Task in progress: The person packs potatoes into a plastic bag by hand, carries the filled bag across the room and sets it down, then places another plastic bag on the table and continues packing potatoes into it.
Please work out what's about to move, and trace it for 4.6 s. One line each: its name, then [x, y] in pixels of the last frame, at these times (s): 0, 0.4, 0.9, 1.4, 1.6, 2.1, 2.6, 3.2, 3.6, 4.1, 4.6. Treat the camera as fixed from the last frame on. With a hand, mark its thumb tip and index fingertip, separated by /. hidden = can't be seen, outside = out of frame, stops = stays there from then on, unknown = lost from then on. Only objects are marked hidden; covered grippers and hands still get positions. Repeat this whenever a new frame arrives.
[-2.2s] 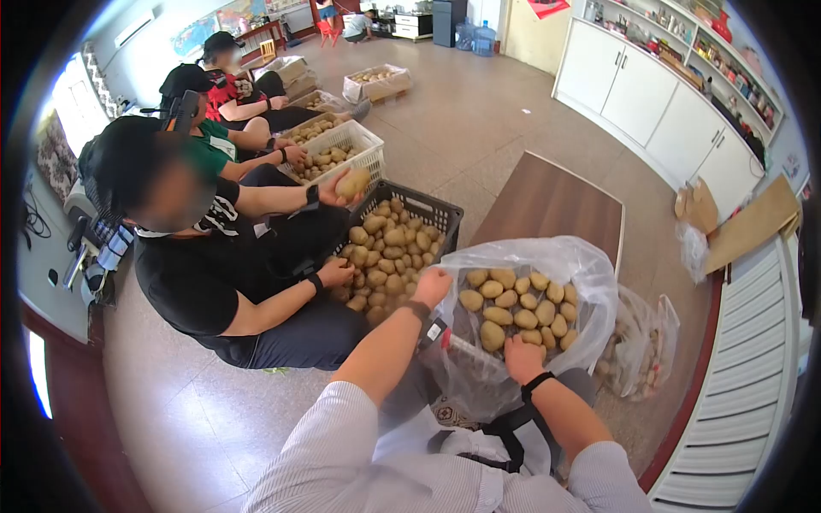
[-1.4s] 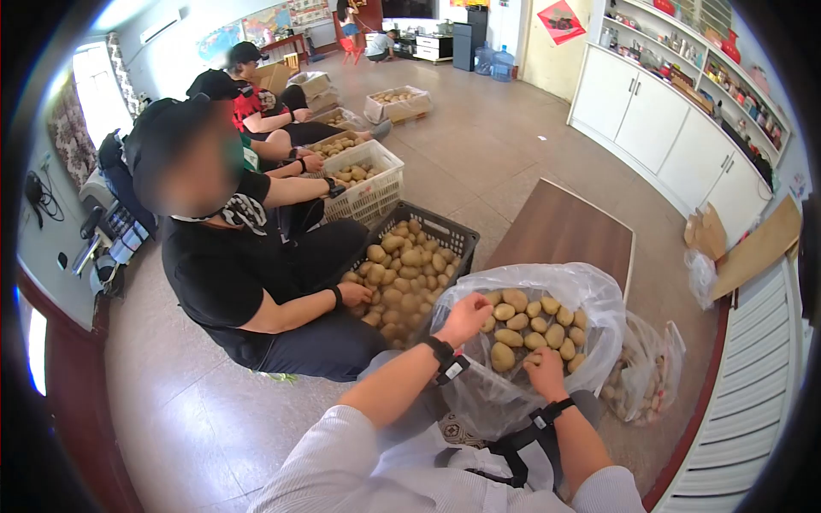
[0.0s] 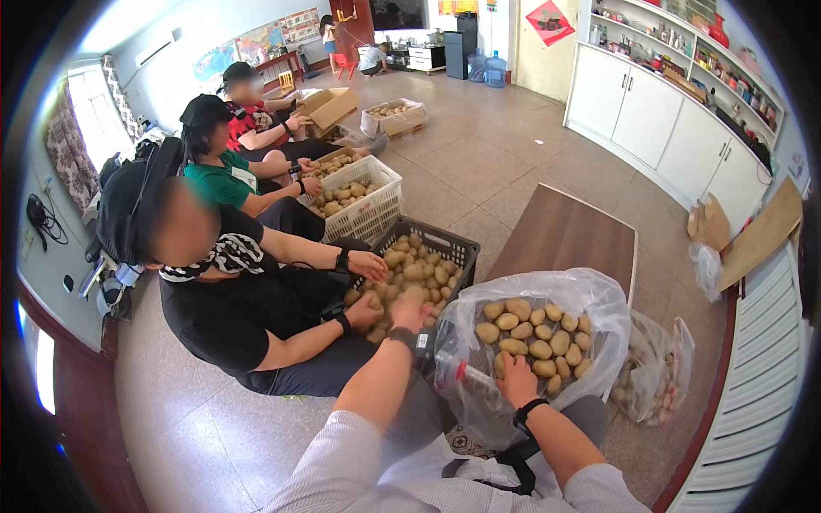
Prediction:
large round potato: [502, 366] [506, 370] [515, 362] [503, 334] [493, 329] [456, 306] [414, 301] [410, 308] hidden hidden hidden
oblong potato: [513, 346] [513, 346] [513, 346] [513, 346] [513, 346] [513, 346] [510, 340] [503, 351] [502, 359] [508, 361] [495, 342]
left hand: [416, 285]/[417, 288] [426, 311]/[409, 308] [434, 292]/[437, 291] [492, 311]/[495, 315] [489, 312]/[494, 318] [446, 285]/[457, 292] [405, 281]/[414, 286] [407, 292]/[409, 294] [413, 322]/[403, 314] [467, 305]/[468, 305] [491, 316]/[494, 322]
right hand: [500, 379]/[507, 351] [503, 382]/[514, 355] [519, 357]/[511, 359] [520, 324]/[497, 335] [509, 319]/[490, 334] [502, 355]/[510, 338] [514, 360]/[517, 340] [512, 357]/[513, 348] [509, 367]/[509, 355] [506, 365]/[511, 358] [504, 329]/[492, 335]

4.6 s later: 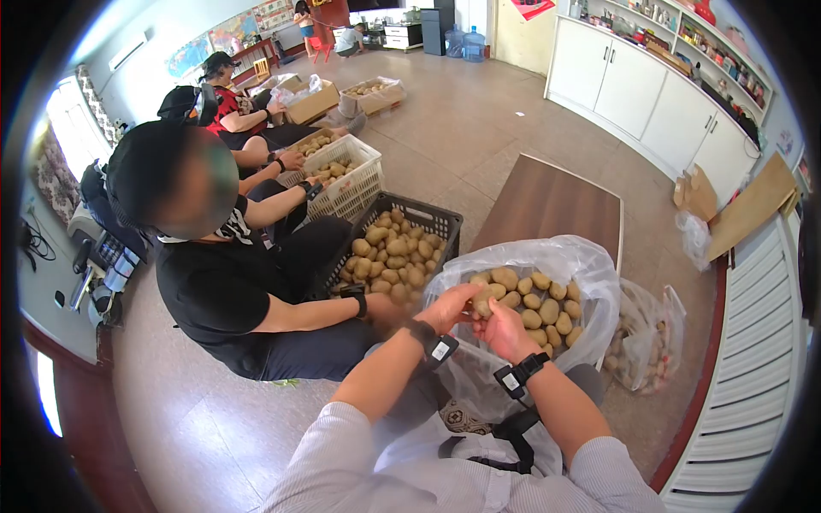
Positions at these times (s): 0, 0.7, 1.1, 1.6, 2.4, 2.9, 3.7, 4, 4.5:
oblong potato: [482, 305] [406, 271] hidden hidden hidden hidden hidden hidden hidden
oval yellow potato: [536, 337] [533, 336] [530, 335] [521, 339] [493, 329] [478, 320] [412, 276] [407, 283] hidden
plump oval potato: [530, 318] [530, 318] [530, 318] [530, 318] [530, 318] [530, 318] [518, 315] [513, 325] [514, 338]
left hand: [477, 280]/[480, 287] [414, 265]/[413, 266] [401, 297]/[398, 291] [415, 267]/[420, 269] [482, 296]/[479, 303] [485, 298]/[486, 309] [398, 262]/[408, 266] [400, 269]/[405, 270] [404, 291]/[398, 291]
right hand: [491, 294]/[479, 300] [521, 325]/[529, 315] [530, 337]/[543, 321] [531, 340]/[531, 330] [491, 333]/[494, 333] [484, 314]/[487, 326] [516, 330]/[518, 306] [512, 338]/[514, 317] [508, 344]/[514, 326]

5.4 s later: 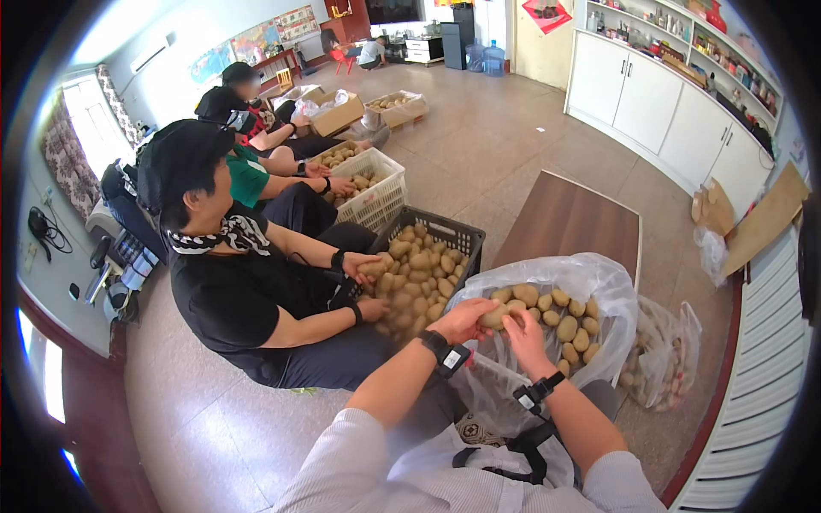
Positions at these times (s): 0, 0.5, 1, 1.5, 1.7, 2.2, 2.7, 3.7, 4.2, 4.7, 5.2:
plump oval potato: [495, 317] [440, 287] [428, 292] [426, 294] hidden hidden hidden hidden hidden hidden hidden
oval yellow potato: [570, 353] [570, 353] [570, 353] [542, 340] [541, 344] [542, 349] [501, 318] [435, 286] hidden hidden hidden
oblong potato: hidden hidden hidden [547, 334] [547, 334] [547, 334] [547, 334] [549, 333] [547, 335] [539, 353] [530, 352]
left hand: [493, 297]/[500, 305] [430, 273]/[439, 276] [422, 278]/[430, 284] [421, 281]/[426, 285] [421, 282]/[423, 285] [450, 280]/[453, 280] [502, 302]/[502, 309] [436, 293]/[437, 284] [428, 306]/[420, 305] [420, 284]/[423, 283] [467, 285]/[466, 284]
right hand: [505, 319]/[509, 310] [551, 358]/[581, 344] [548, 355]/[573, 340] [540, 353]/[555, 329] [542, 355]/[555, 334] [545, 350]/[555, 341] [514, 318]/[510, 318] [547, 350]/[552, 329] [540, 353]/[544, 335] [537, 363]/[542, 352] [530, 347]/[536, 346]

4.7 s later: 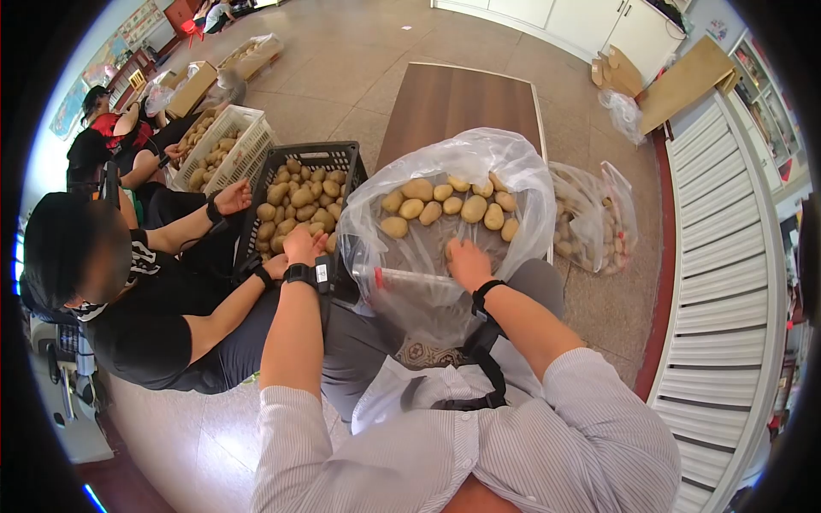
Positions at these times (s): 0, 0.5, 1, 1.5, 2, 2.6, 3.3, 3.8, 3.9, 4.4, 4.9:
oblong potato: [452, 250] [441, 252] [388, 225] [365, 216] [320, 221] hidden hidden hidden hidden hidden hidden
tapered yellow potato: [509, 230] [509, 230] [509, 230] [509, 230] [490, 214] [478, 232] [455, 250] [413, 240] [397, 245] [361, 221] [318, 231]
oval yellow potato: [494, 217] [494, 217] [494, 217] [494, 217] [503, 201] [498, 224] [491, 257] [491, 257] [491, 257] [491, 257] hidden
left hand: [304, 222]/[308, 220] [342, 205]/[344, 204] [372, 210]/[377, 218] [359, 204]/[365, 207] [309, 219]/[313, 217] [322, 246]/[308, 245] [339, 222]/[336, 215] [380, 224]/[382, 228] [381, 224]/[387, 231] [353, 206]/[363, 210] [305, 221]/[314, 220]
right hand: [454, 260]/[456, 247] [440, 246]/[448, 242] [402, 211]/[399, 225] [419, 218]/[424, 217] [490, 214]/[497, 202] [472, 242]/[481, 224] [462, 257]/[451, 242] [413, 237]/[414, 235] [402, 235]/[401, 240] [438, 237]/[442, 229] [472, 256]/[475, 239]

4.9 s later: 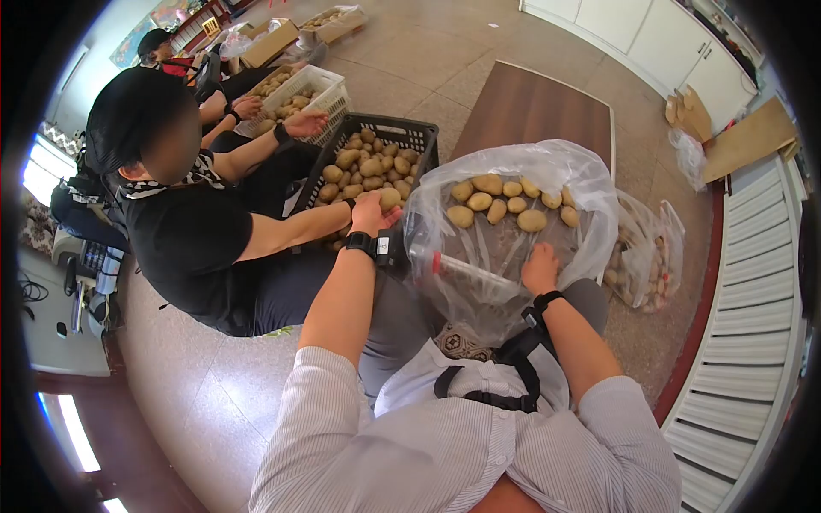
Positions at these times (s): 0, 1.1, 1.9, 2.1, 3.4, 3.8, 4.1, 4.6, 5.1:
oval yellow potato: hidden [487, 223] [393, 184] hidden hidden hidden hidden hidden hidden
small round potato: [516, 204] [516, 204] [516, 204] [514, 203] [514, 232] [518, 233] [517, 235] [476, 199] [428, 189]
left hand: [375, 187]/[385, 188] [423, 181]/[425, 186] [387, 172]/[393, 175] [387, 184]/[391, 183] [379, 185]/[383, 189] [392, 181]/[396, 181] [396, 179]/[399, 178] [438, 173]/[443, 185] [419, 168]/[429, 175]
right hand: [530, 259]/[535, 243] [488, 226]/[487, 207] [510, 211]/[512, 188] [516, 222]/[518, 194] [514, 237]/[516, 220] [516, 239]/[522, 222] [515, 241]/[522, 225] [473, 197]/[474, 197] [488, 213]/[494, 197]

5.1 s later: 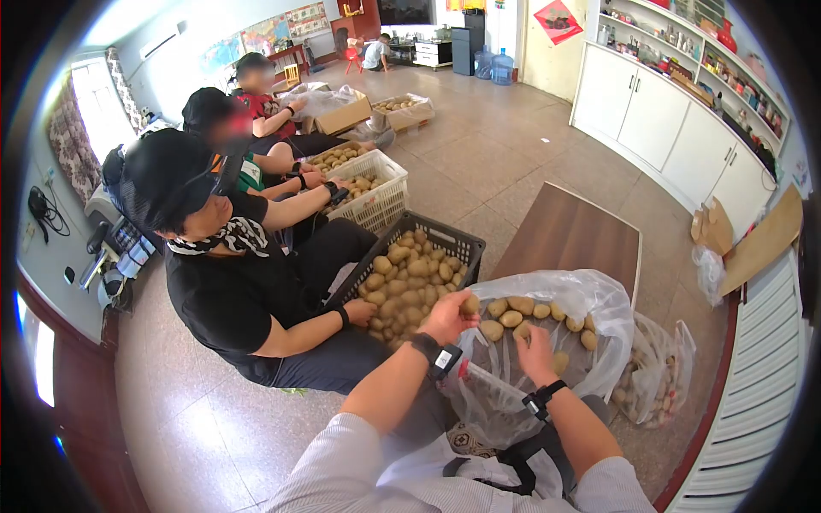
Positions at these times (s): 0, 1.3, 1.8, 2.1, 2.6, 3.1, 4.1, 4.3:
large oval potato: [559, 363] hidden [550, 360] [540, 365] [502, 343] [479, 326] [446, 302] [437, 297]
left hand: [467, 288]/[474, 295] [425, 313]/[420, 313] [425, 312]/[418, 310] [436, 288]/[440, 289] [468, 298]/[470, 301] [491, 305]/[497, 318] [418, 287]/[422, 294] [419, 317]/[414, 311]
right hand: [518, 336]/[526, 322] [544, 366]/[548, 347] [542, 362]/[553, 345] [537, 355]/[542, 350] [518, 334]/[517, 332] [499, 319]/[499, 310] [539, 352]/[541, 348] [563, 340]/[569, 332]

